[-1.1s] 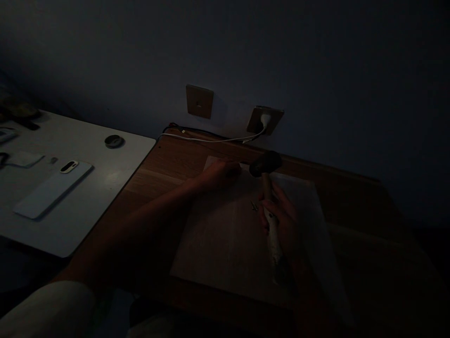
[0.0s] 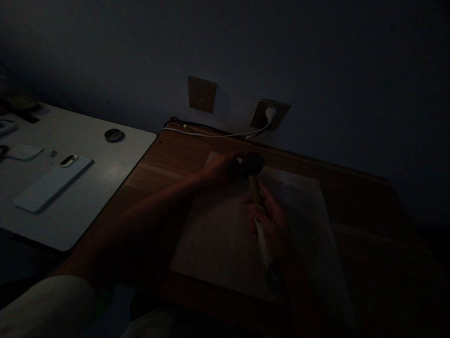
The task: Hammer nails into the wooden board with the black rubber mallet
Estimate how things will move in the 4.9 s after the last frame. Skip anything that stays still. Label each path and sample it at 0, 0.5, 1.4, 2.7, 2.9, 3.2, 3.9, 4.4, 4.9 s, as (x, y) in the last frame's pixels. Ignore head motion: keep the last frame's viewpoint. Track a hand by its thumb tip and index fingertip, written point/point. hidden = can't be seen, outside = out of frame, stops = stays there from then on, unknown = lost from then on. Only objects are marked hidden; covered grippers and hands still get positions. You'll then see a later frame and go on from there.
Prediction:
black rubber mallet: (256, 196) (258, 196) (289, 194) (290, 193) (288, 193) (278, 193) (265, 196) stops
small metal nail: (239, 162) (239, 163) (239, 172) stops
left hand: (234, 174)/(246, 160) (234, 174)/(247, 161) (253, 201)/(260, 206) (242, 176)/(246, 176) (243, 177)/(247, 176) (243, 175)/(249, 175) (244, 178)/(254, 165) (246, 177)/(254, 162) (246, 177)/(254, 161)
right hand: (249, 202)/(251, 182) (250, 201)/(253, 181) (281, 195)/(288, 178) (284, 195)/(288, 179) (281, 194)/(284, 178) (272, 193)/(277, 179) (258, 197)/(264, 183) (255, 198)/(260, 184) (254, 199)/(260, 183)

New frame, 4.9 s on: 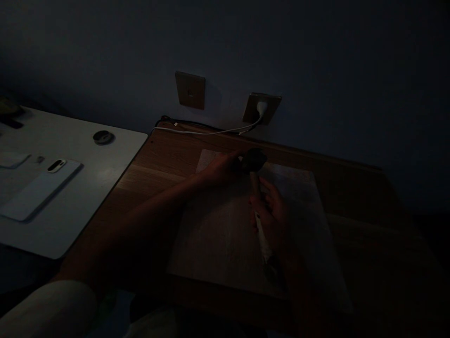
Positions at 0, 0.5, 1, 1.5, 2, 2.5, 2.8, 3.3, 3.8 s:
black rubber mallet: (257, 192) (295, 188) (295, 188) (296, 189) (295, 188) (280, 192) (274, 194) (267, 195) (296, 193)
left hand: (240, 172)/(247, 156) (255, 191)/(263, 190) (252, 194)/(260, 197) (247, 168)/(255, 166) (246, 171)/(250, 171) (245, 171)/(253, 167) (244, 170)/(255, 160) (245, 170)/(256, 156) (259, 197)/(263, 197)
right hand: (248, 194)/(254, 178) (287, 187)/(299, 173) (289, 187)/(300, 170) (293, 186)/(300, 172) (292, 186)/(299, 171) (274, 188)/(278, 177) (267, 192)/(273, 180) (261, 196)/(266, 182) (291, 192)/(298, 179)

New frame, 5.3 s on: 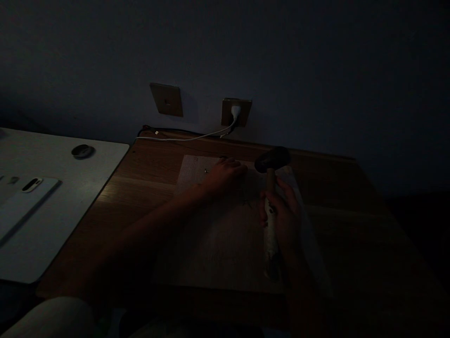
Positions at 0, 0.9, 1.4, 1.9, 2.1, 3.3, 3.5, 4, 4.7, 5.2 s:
black rubber mallet: (271, 192) (264, 193) (260, 195) (270, 193) (278, 193) (282, 191) (283, 192) (274, 196) (269, 196) (276, 194)
left hand: (241, 174)/(243, 175) (239, 174)/(247, 163) (240, 174)/(247, 162) (244, 178)/(248, 171) (246, 196)/(249, 193) (249, 174)/(252, 176) (251, 173)/(254, 176) (248, 174)/(255, 168) (247, 172)/(255, 161) (249, 181)/(252, 173)
right hand: (263, 190)/(270, 179) (256, 196)/(262, 182) (252, 198)/(257, 184) (262, 194)/(270, 181) (271, 193)/(278, 179) (277, 191)/(282, 178) (277, 191)/(283, 179) (268, 195)/(272, 183) (261, 197)/(265, 183) (269, 195)/(275, 182)

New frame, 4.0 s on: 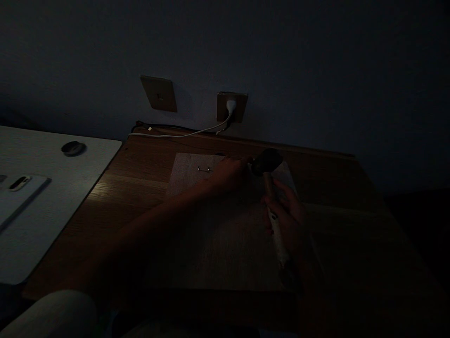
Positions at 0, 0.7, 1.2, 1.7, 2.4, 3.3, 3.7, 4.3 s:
black rubber mallet: (270, 194) (265, 195) (272, 192) (280, 192) (288, 191) (283, 192) (277, 194) (274, 195)
left hand: (244, 171)/(252, 165) (243, 170)/(251, 158) (244, 178)/(248, 170) (243, 198)/(243, 201) (253, 171)/(261, 173) (254, 171)/(261, 168) (252, 171)/(262, 159) (250, 172)/(263, 154)
right hand: (263, 193)/(268, 181) (256, 195)/(261, 181) (264, 193)/(271, 179) (273, 191)/(280, 178) (283, 189)/(289, 176) (275, 190)/(284, 176) (269, 192)/(276, 179) (265, 194)/(273, 181)

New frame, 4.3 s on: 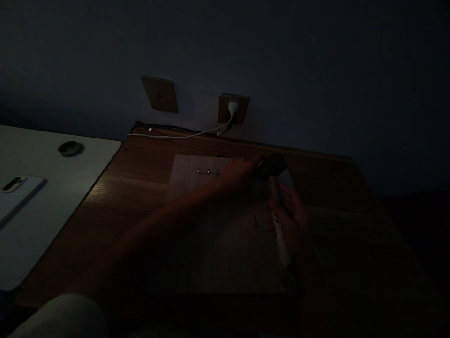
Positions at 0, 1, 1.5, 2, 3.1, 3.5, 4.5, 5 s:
black rubber mallet: (275, 198) (289, 195) (298, 197) (303, 198) (298, 201) (297, 202) (302, 202) (308, 218)
small metal nail: (255, 222) hidden hidden (277, 168) (275, 169) (274, 170) (271, 174) (269, 176)
left hand: (251, 174)/(264, 156) (245, 198)/(256, 194) unknown
right hand: (267, 197)/(274, 183) (281, 195)/(291, 181) (291, 195)/(298, 183) (300, 193)/(306, 183) (291, 198)/(297, 184) (289, 200)/(295, 186) (296, 199)/(304, 183) (293, 213)/(291, 218)

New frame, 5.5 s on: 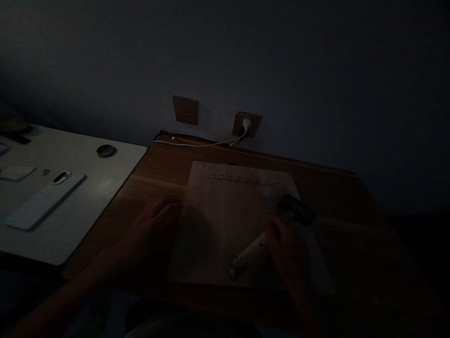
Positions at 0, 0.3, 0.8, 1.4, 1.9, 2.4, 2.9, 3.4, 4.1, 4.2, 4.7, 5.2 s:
black rubber mallet: (278, 230) (277, 230) (273, 220) stops
light wooden board: (243, 223) (243, 223) (242, 224) (297, 224) (335, 231) (289, 218) (242, 212) stops
left hand: (176, 222)/(185, 213) (167, 230)/(177, 216) (170, 234)/(180, 219) (234, 244)/(248, 231) (282, 266)/(297, 254) (226, 235)/(238, 229) (167, 227)/(182, 221) (228, 152)/(233, 146) (219, 169)/(224, 167) (218, 169)/(224, 167) (215, 164)/(219, 168) (216, 162)/(223, 163)
right hand: (268, 222)/(264, 231) (265, 225)/(262, 232) (293, 230)/(294, 228) (369, 269)/(364, 255) (424, 276)/(417, 275) (372, 292)/(373, 268) (338, 277)/(314, 248) (322, 138)/(333, 119) (279, 175)/(280, 177) (279, 176)/(279, 179) (276, 178)/(276, 180) (272, 175)/(271, 175)

